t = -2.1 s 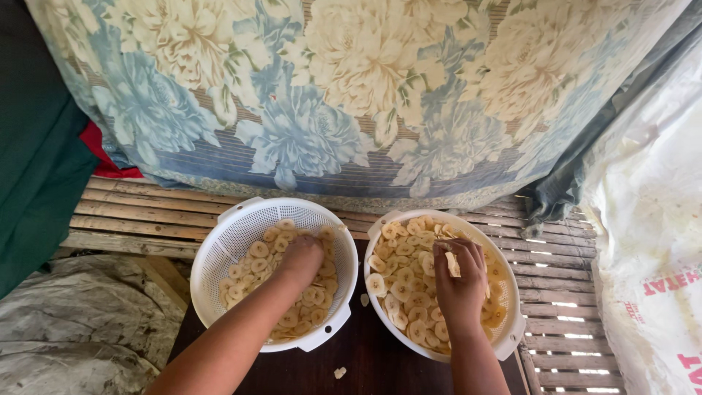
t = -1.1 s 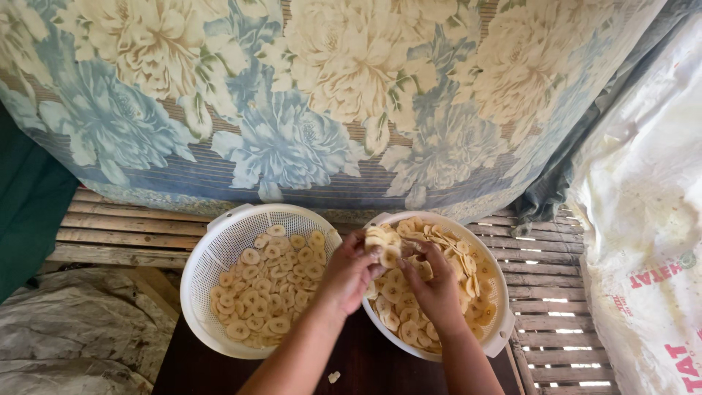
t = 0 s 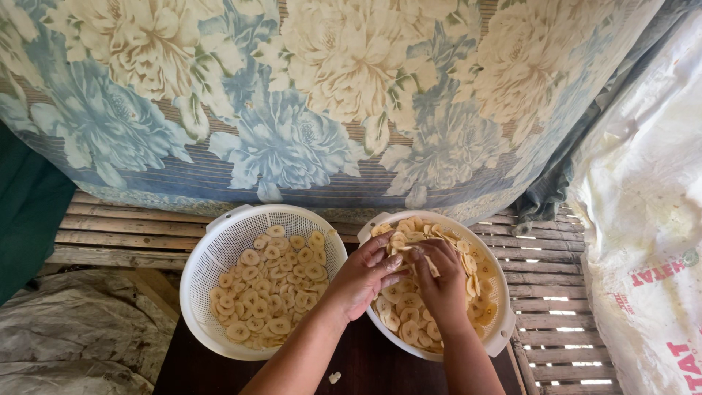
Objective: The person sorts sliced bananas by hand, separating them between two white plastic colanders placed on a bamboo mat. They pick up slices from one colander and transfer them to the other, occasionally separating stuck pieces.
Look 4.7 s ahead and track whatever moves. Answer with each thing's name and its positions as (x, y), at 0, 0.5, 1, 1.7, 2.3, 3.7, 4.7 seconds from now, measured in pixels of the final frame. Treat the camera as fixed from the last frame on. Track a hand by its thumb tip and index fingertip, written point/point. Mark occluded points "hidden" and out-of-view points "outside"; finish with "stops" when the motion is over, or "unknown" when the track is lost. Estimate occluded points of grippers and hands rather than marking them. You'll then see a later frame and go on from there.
clump of banana slices: (399, 248) (393, 247) (395, 251) (396, 259) (388, 259) (392, 251) (405, 248)
small stack of banana slices: (431, 264) (432, 263) (432, 262) (465, 260) (452, 266) (449, 271) hidden
left hand: (395, 257)/(397, 235) (390, 250)/(393, 234) (390, 249)/(395, 243) (394, 255)/(402, 249) (381, 245)/(396, 247) (385, 252)/(389, 232) (403, 259)/(401, 233)
right hand: (416, 252)/(414, 245) (415, 254)/(413, 239) (416, 260)/(412, 246) (444, 243)/(440, 244) (430, 250)/(428, 244) (431, 251)/(427, 238) (417, 258)/(416, 245)

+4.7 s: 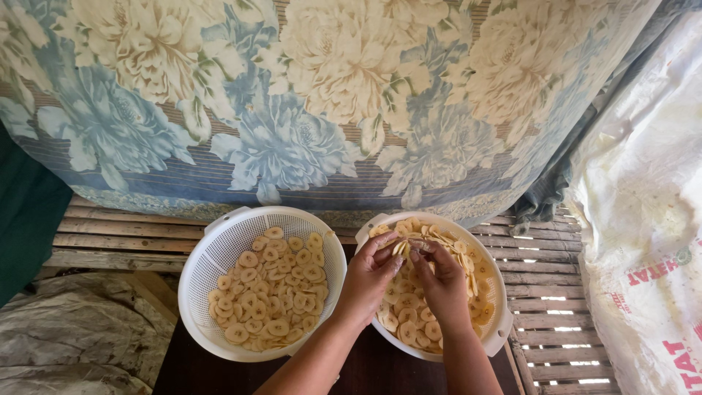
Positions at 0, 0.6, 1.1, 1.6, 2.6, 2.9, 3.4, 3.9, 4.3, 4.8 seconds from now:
clump of banana slices: hidden hidden hidden hidden hidden (307, 286) (368, 266) (375, 253) (393, 255) (387, 248)
small stack of banana slices: hidden (431, 272) (449, 261) (465, 262) (475, 263) (468, 264) (459, 266) (450, 268) (435, 272) (476, 265)
left hand: (400, 258)/(397, 234) (397, 253)/(398, 239) (390, 250)/(395, 244) (393, 254)/(394, 241) (297, 304)/(314, 290) (305, 295)/(310, 290) (366, 256)/(366, 253) (377, 244)/(375, 239) (389, 242)/(388, 244) (379, 248)/(394, 230)
right hand: (414, 258)/(412, 245) (411, 263)/(416, 242) (429, 253)/(433, 241) (444, 248)/(445, 246) (463, 246)/(460, 243) (454, 249)/(449, 246) (386, 286)/(383, 261) (429, 257)/(429, 249) (410, 263)/(412, 251) (460, 243)/(463, 247)

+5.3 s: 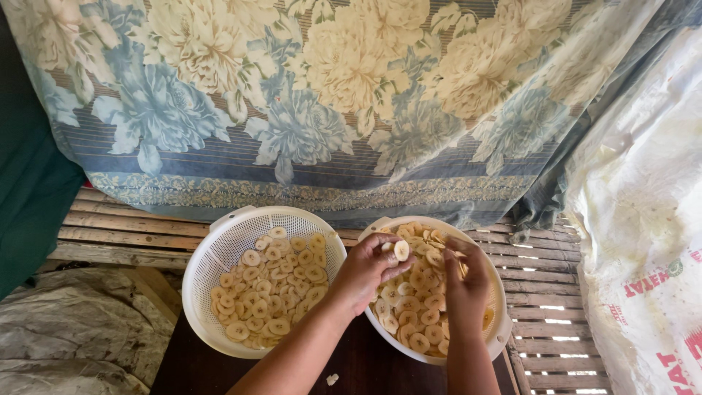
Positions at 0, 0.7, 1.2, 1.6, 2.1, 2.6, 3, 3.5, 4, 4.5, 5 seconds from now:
clump of banana slices: hidden hidden hidden hidden hidden hidden hidden (308, 277) (375, 260) (387, 262) (392, 256)
small stack of banana slices: (462, 267) hidden hidden (441, 262) (435, 265) (447, 263) (448, 263) (439, 267) (449, 264) (458, 262) (468, 259)
left hand: (395, 253)/(402, 243) (393, 259)/(390, 258) (376, 248)/(389, 230) (386, 254)/(392, 236) (375, 252)/(373, 246) (301, 305)/(323, 288) (300, 318)/(322, 301) (314, 289)/(318, 277) (370, 253)/(374, 249) (382, 257)/(387, 252) (391, 260)/(393, 249)
right hand: (443, 251)/(446, 244) (406, 263)/(404, 247) (398, 265)/(398, 250) (424, 249)/(423, 240) (417, 252)/(415, 243) (434, 245)/(434, 240) (433, 246)/(433, 241) (422, 253)/(419, 246) (394, 270)/(393, 253) (412, 260)/(411, 242) (453, 242)/(449, 240)

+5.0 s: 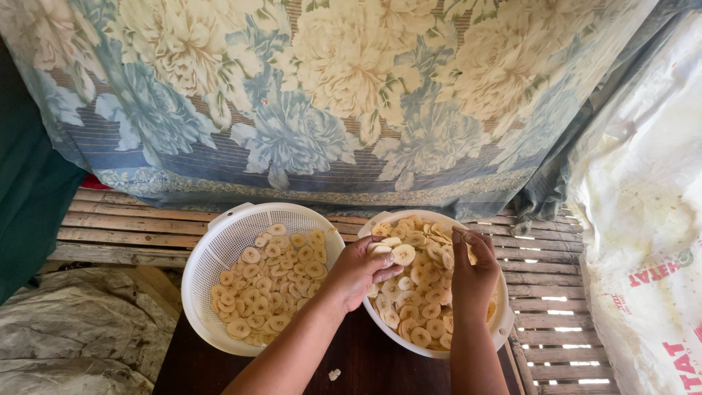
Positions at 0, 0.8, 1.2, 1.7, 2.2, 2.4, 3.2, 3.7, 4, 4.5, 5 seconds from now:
clump of banana slices: (393, 251) (400, 245) (399, 244) (410, 243) (405, 238) (415, 241) hidden hidden hidden hidden hidden
clump of banana slices: hidden hidden hidden hidden hidden hidden hidden hidden (286, 328) (303, 242) (399, 277)
small stack of banana slices: (471, 255) (450, 258) (441, 259) (453, 256) (468, 255) (442, 257) (460, 257) (458, 259) (459, 261) (446, 263) (442, 261)
left hand: (391, 255)/(393, 243) (388, 238)/(403, 238) (387, 239)/(398, 231) (403, 236)/(415, 229) (404, 232)/(410, 225) (413, 241)/(412, 238) (292, 304)/(306, 275) (273, 334)/(296, 322) (270, 340)/(296, 320) (308, 239)/(314, 234) (407, 273)/(410, 265)
right hand: (455, 237)/(451, 234) (413, 257)/(416, 241) (423, 249)/(421, 239) (437, 241)/(436, 231) (454, 236)/(450, 229) (425, 249)/(425, 239) (449, 238)/(448, 236) (445, 239)/(444, 234) (445, 241)/(444, 237) (428, 245)/(425, 237) (424, 250)/(420, 244)

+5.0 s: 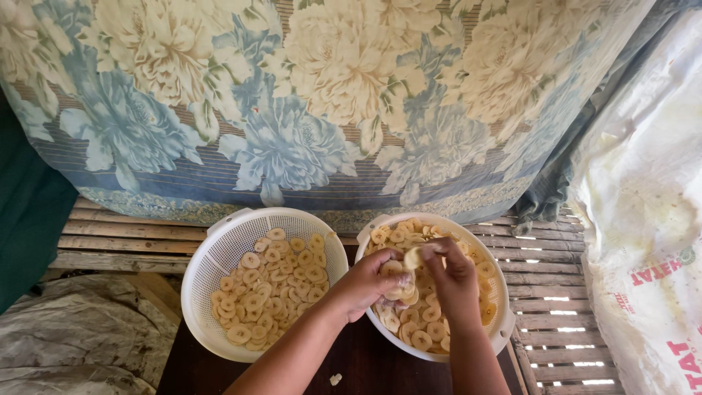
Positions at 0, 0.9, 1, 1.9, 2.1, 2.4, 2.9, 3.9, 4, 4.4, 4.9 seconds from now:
clump of banana slices: (399, 279) (389, 249) (388, 250) (386, 252) (387, 255) (389, 264) (401, 257) (387, 242) (391, 244) (383, 249) (382, 242)
small stack of banana slices: (443, 262) (471, 260) (461, 258) (441, 267) (441, 267) (442, 266) (443, 264) (456, 265) (445, 264) (436, 271) (469, 260)
left hand: (407, 275)/(410, 266) (384, 252)/(390, 233) (385, 252)/(387, 233) (374, 241)/(389, 235) (371, 238)/(390, 240) (376, 244)/(392, 245) (407, 268)/(400, 244) (398, 252)/(387, 229) (403, 258)/(391, 233) (391, 244)/(383, 231) (388, 243)/(379, 227)
right hand: (424, 252)/(420, 245) (455, 241)/(457, 239) (450, 241)/(453, 239) (422, 250)/(419, 242) (400, 262)/(405, 244) (390, 270)/(389, 251) (424, 250)/(425, 244) (437, 249)/(434, 241) (427, 252)/(423, 243) (416, 256)/(418, 246) (454, 241)/(451, 237)

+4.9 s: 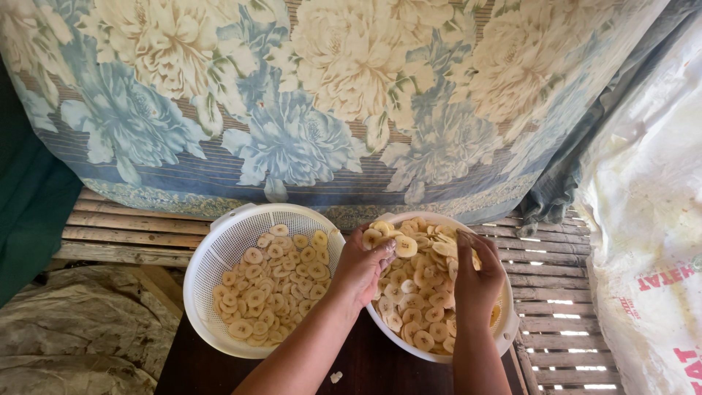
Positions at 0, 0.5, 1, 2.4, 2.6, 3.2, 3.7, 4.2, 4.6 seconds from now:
clump of banana slices: (387, 239) (385, 233) (375, 231) (382, 224) (373, 226) (375, 233) (389, 239) (384, 235) (397, 246)
small stack of banana slices: (475, 259) (450, 259) (421, 239) (468, 238) hidden hidden hidden hidden hidden
left hand: (393, 241)/(383, 224) (388, 232)/(385, 221) (377, 230)/(378, 217) (371, 222)/(384, 214) (360, 223)/(372, 217) (363, 230)/(375, 222) (371, 234)/(391, 230) (373, 240)/(382, 226) (392, 249)/(394, 236)
right hand: (461, 240)/(458, 235) (430, 245)/(427, 238) (399, 236)/(402, 225) (446, 227)/(454, 220) (418, 294)/(426, 237) (456, 259)/(469, 238) (436, 252)/(441, 237) (415, 254)/(414, 251) (404, 254)/(406, 235)

